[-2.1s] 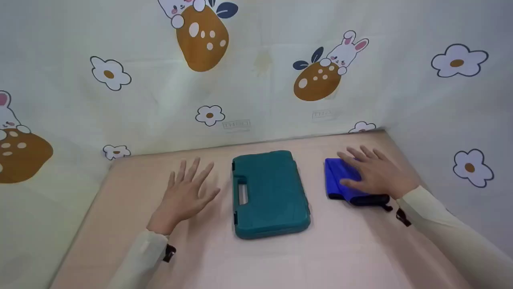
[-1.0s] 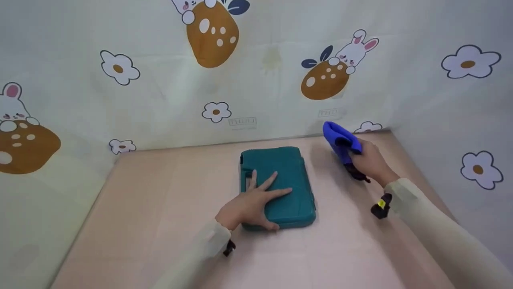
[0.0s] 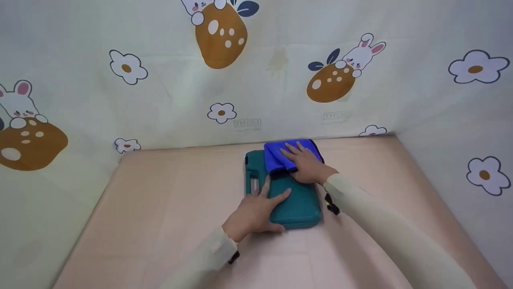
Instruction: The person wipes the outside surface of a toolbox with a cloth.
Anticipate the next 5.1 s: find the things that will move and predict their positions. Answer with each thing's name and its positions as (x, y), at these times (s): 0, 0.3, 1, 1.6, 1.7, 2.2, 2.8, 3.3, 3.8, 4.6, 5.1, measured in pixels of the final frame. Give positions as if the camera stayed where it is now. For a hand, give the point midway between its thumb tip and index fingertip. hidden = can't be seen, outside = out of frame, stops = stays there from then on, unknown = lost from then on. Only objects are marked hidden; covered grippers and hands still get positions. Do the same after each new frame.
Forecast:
blue cloth with black trim: (292, 157) (291, 156) (284, 156) (269, 158) (269, 158) (268, 158) (267, 157) (268, 157) (268, 158) (279, 156) (289, 156)
right hand: (282, 163) (282, 164) (271, 165) (258, 167) (257, 167) (257, 166) (258, 167) (258, 166) (261, 167) (274, 164) (285, 161)

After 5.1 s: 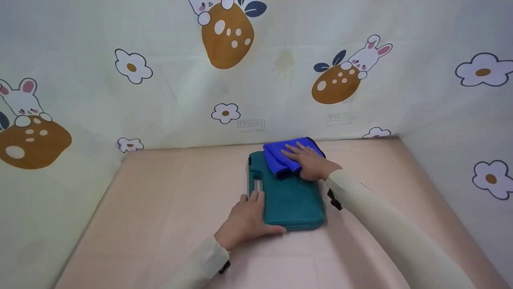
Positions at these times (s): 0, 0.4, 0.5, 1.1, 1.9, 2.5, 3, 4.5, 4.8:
blue cloth with black trim: (293, 157) (293, 157) (293, 157) (293, 158) (296, 162) (300, 170) (299, 176) (266, 172) (266, 171)
right hand: (289, 162) (289, 162) (289, 162) (289, 162) (294, 169) (297, 179) (296, 186) (258, 184) (257, 185)

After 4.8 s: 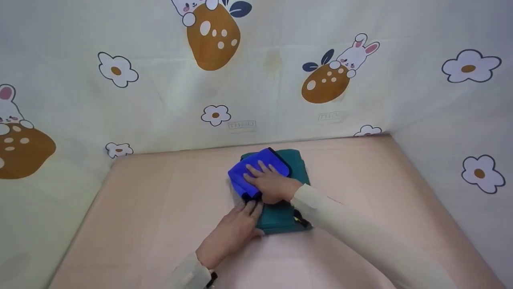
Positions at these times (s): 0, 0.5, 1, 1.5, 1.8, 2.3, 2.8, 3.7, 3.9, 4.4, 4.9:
teal plastic toolbox: (276, 191) (275, 191) (276, 191) (276, 191) (276, 191) (276, 192) (277, 191) (277, 191) (279, 189) (282, 182) (281, 177)
blue cloth with black trim: (258, 173) (257, 173) (257, 174) (257, 176) (257, 179) (259, 184) (261, 185) (290, 182) (292, 177) (293, 168) (293, 161)
left hand: (261, 218) (256, 222) (249, 218) (247, 222) (246, 223) (244, 222) (246, 219) (247, 217) (248, 214) (255, 205) (258, 199)
right hand: (249, 187) (249, 190) (249, 191) (248, 194) (250, 197) (256, 201) (259, 201) (295, 194) (296, 190) (295, 180) (292, 172)

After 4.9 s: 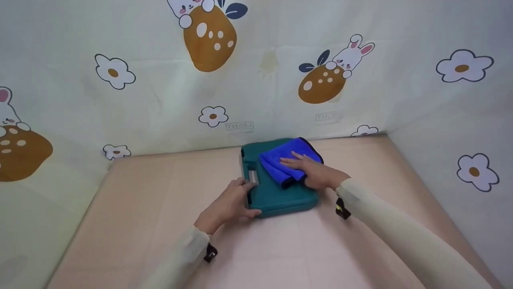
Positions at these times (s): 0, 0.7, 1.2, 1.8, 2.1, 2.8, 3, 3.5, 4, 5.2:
blue cloth with black trim: (290, 161) (291, 163) (292, 170) (285, 178) (278, 183) (269, 188) (268, 188) (268, 187) (271, 189) (301, 184)
left hand: (256, 200) (256, 199) (256, 200) (255, 200) (254, 201) (247, 195) (246, 195) (248, 196) (250, 197) (252, 201)
right hand: (289, 173) (289, 176) (289, 183) (283, 193) (277, 198) (258, 205) (256, 205) (259, 205) (270, 204) (305, 197)

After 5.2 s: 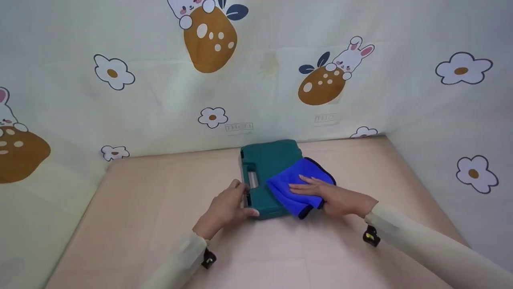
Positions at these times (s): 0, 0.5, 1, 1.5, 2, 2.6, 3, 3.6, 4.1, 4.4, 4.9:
blue cloth with black trim: (301, 185) (301, 177) (302, 178) (304, 181) (302, 179) (293, 158) (292, 150) (290, 144) stops
left hand: (251, 203) (251, 201) (257, 201) (255, 201) (273, 199) (277, 202) stops
right hand: (305, 198) (304, 186) (304, 189) (303, 192) (302, 189) (290, 167) (285, 158) (282, 149) (281, 145) (282, 145) (288, 146)

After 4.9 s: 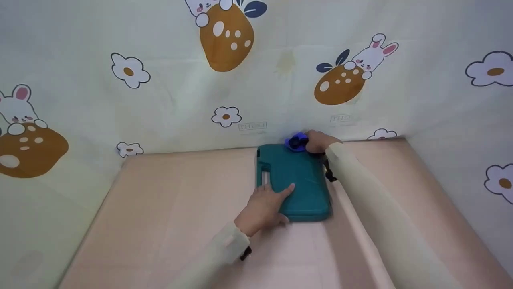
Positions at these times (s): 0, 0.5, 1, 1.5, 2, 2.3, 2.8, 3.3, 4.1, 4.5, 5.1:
blue cloth with black trim: (303, 143) (304, 144) (301, 145) (289, 145) (267, 150) (259, 152) (257, 153) (277, 147) (292, 145) (301, 144) (310, 147)
right hand: (302, 148) (308, 149) (302, 148) (289, 147) (269, 152) (261, 154) (258, 154) (281, 152) (294, 150) (303, 150) (309, 152)

